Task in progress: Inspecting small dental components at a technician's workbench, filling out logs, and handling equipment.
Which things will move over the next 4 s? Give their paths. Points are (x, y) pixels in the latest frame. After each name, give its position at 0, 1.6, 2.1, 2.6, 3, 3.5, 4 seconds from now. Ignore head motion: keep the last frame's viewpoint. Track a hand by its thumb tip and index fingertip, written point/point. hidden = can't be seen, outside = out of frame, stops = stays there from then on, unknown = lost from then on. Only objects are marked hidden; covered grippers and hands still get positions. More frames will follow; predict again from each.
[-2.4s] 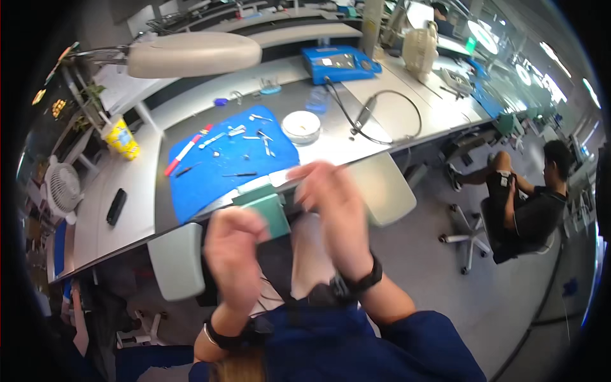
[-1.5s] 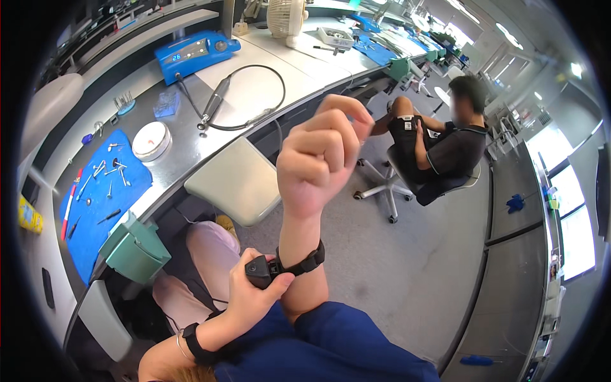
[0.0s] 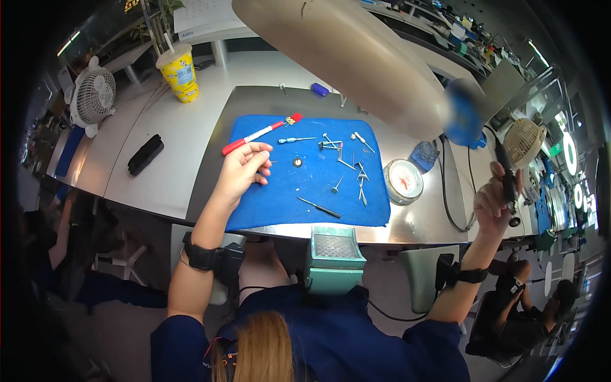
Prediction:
dental rotary handpiece with cord: (507, 181) (416, 212) stops
thin metal polishing bur: (362, 169) (362, 169) (376, 177) (380, 174) (364, 146) stops
left hand: (265, 153)/(270, 152) (232, 147)/(232, 137) (235, 146)/(235, 136) (235, 146)/(235, 137) (238, 146)/(238, 137) (247, 155)/(249, 143) (252, 160)/(254, 152)
right hand: (512, 169)/(497, 169) (370, 162)/(366, 150) (376, 169)/(378, 160) (382, 169)/(385, 161) (381, 157)/(367, 148) (401, 164)/(386, 159) (370, 93)/(359, 87)

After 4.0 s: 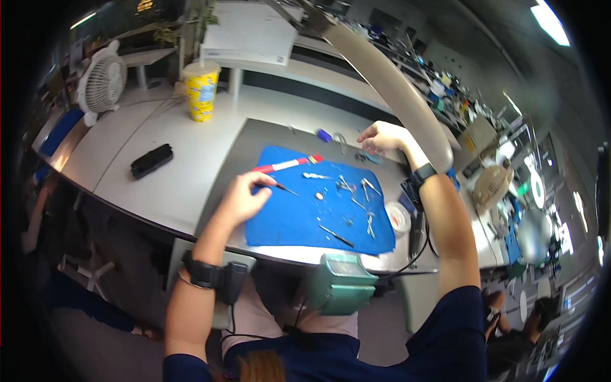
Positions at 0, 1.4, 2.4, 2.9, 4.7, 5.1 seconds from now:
dull grey metal dental crown: hidden hidden (348, 262) (350, 265) (353, 267) (336, 253)
left hand: (270, 191)/(273, 184) (296, 196)/(300, 190) (345, 270)/(349, 258) (347, 276)/(346, 265) (348, 275)/(348, 267) (333, 257)/(338, 254)
right hand: (372, 145)/(362, 139) (373, 207)/(372, 202) (347, 267)/(349, 249) (348, 270)/(353, 254) (350, 274)/(358, 259) (367, 227)/(367, 223)

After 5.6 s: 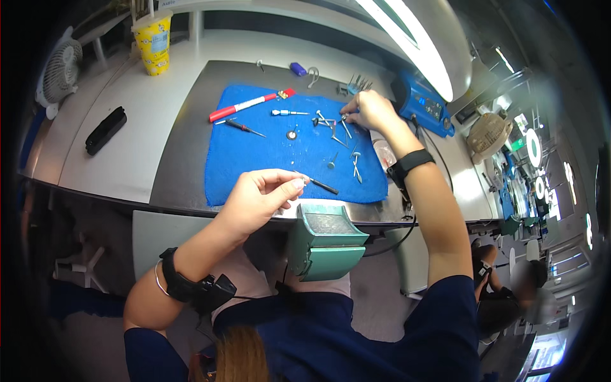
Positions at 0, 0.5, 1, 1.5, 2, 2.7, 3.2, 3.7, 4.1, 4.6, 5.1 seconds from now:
dull grey metal dental crown: (305, 180) (306, 187) (319, 221) (313, 224) (312, 221) (309, 211) (269, 175) hidden hidden hidden hidden
shiny silver dental crown: hidden (353, 156) (331, 214) (331, 217) (331, 218) (327, 209) hidden hidden hidden hidden hidden
left hand: (298, 183)/(305, 182) (300, 192)/(311, 187) (310, 226)/(325, 218) (306, 233)/(322, 219) (305, 226)/(322, 217) (300, 211)/(317, 211) (262, 177)/(270, 176) (235, 154)/(248, 150) (228, 149)/(240, 143) (235, 155)/(246, 149) (237, 157)/(248, 150)
right hand: (349, 121)/(344, 112) (346, 166)/(362, 161) (328, 232)/(336, 216) (327, 235)/(321, 209) (323, 238)/(324, 207) (323, 221)/(320, 194) (501, 236)/(502, 223) (478, 307)/(476, 296) (474, 301)/(477, 295) (473, 294)/(475, 288) (466, 304)/(465, 290)

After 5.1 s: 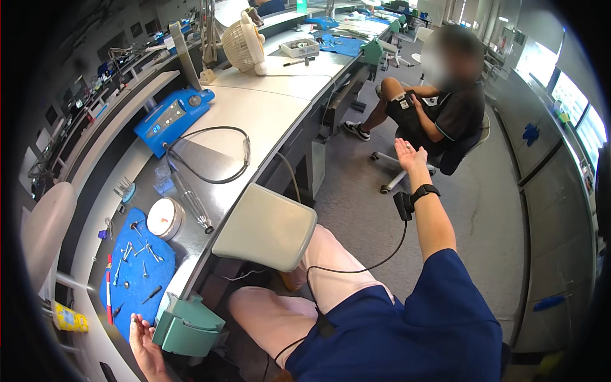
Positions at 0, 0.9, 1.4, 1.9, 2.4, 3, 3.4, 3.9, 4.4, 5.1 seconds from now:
left hand: (131, 325)/(133, 313) (131, 324)/(133, 312) (133, 325)/(135, 314) (134, 326)/(136, 313) (134, 325)/(136, 314) (131, 327)/(136, 323) (133, 326)/(139, 330) (140, 328)/(143, 333) stops
right hand: (421, 147)/(404, 140) (430, 144)/(408, 136) (429, 142)/(406, 134) (424, 144)/(403, 135) (386, 135)/(367, 139) (261, 239)/(254, 213) (264, 236)/(254, 213) (267, 234)/(258, 213) (273, 229)/(267, 217) (276, 228)/(270, 221)

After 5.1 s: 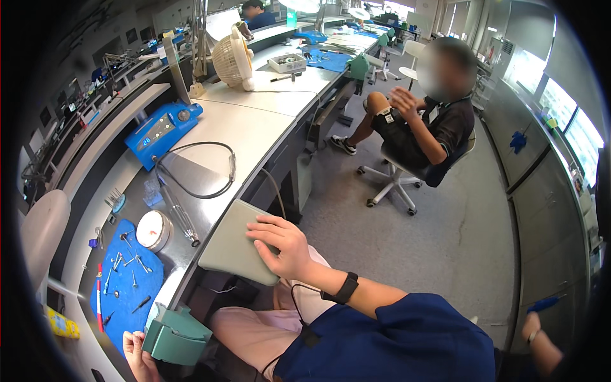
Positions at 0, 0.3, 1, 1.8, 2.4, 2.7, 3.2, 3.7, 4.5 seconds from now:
shiny silver dental crown: hidden hidden hidden hidden hidden (265, 256) (259, 267) (253, 279) hidden
right hand: (260, 242)/(254, 236) (260, 242)/(255, 235) (387, 184)/(376, 171) (359, 190)/(355, 180) (300, 228)/(301, 227) (258, 262)/(265, 253) (252, 284)/(250, 277) (257, 287)/(253, 279) (252, 282)/(257, 275)

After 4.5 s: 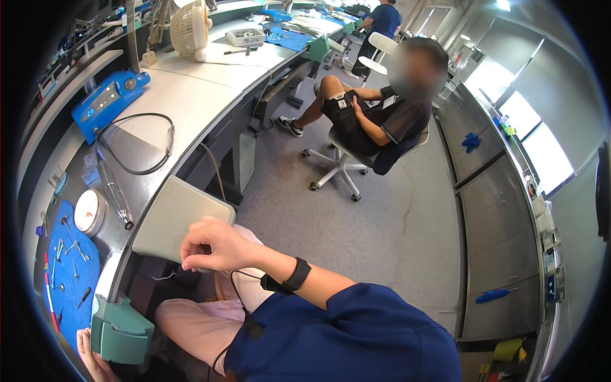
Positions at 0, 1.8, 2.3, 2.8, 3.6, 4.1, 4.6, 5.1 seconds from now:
right hand: (186, 269)/(192, 261) (189, 263)/(196, 256) (188, 263)/(192, 257) (189, 260)/(185, 258) (189, 255)/(187, 255) (196, 264)/(189, 256) stops

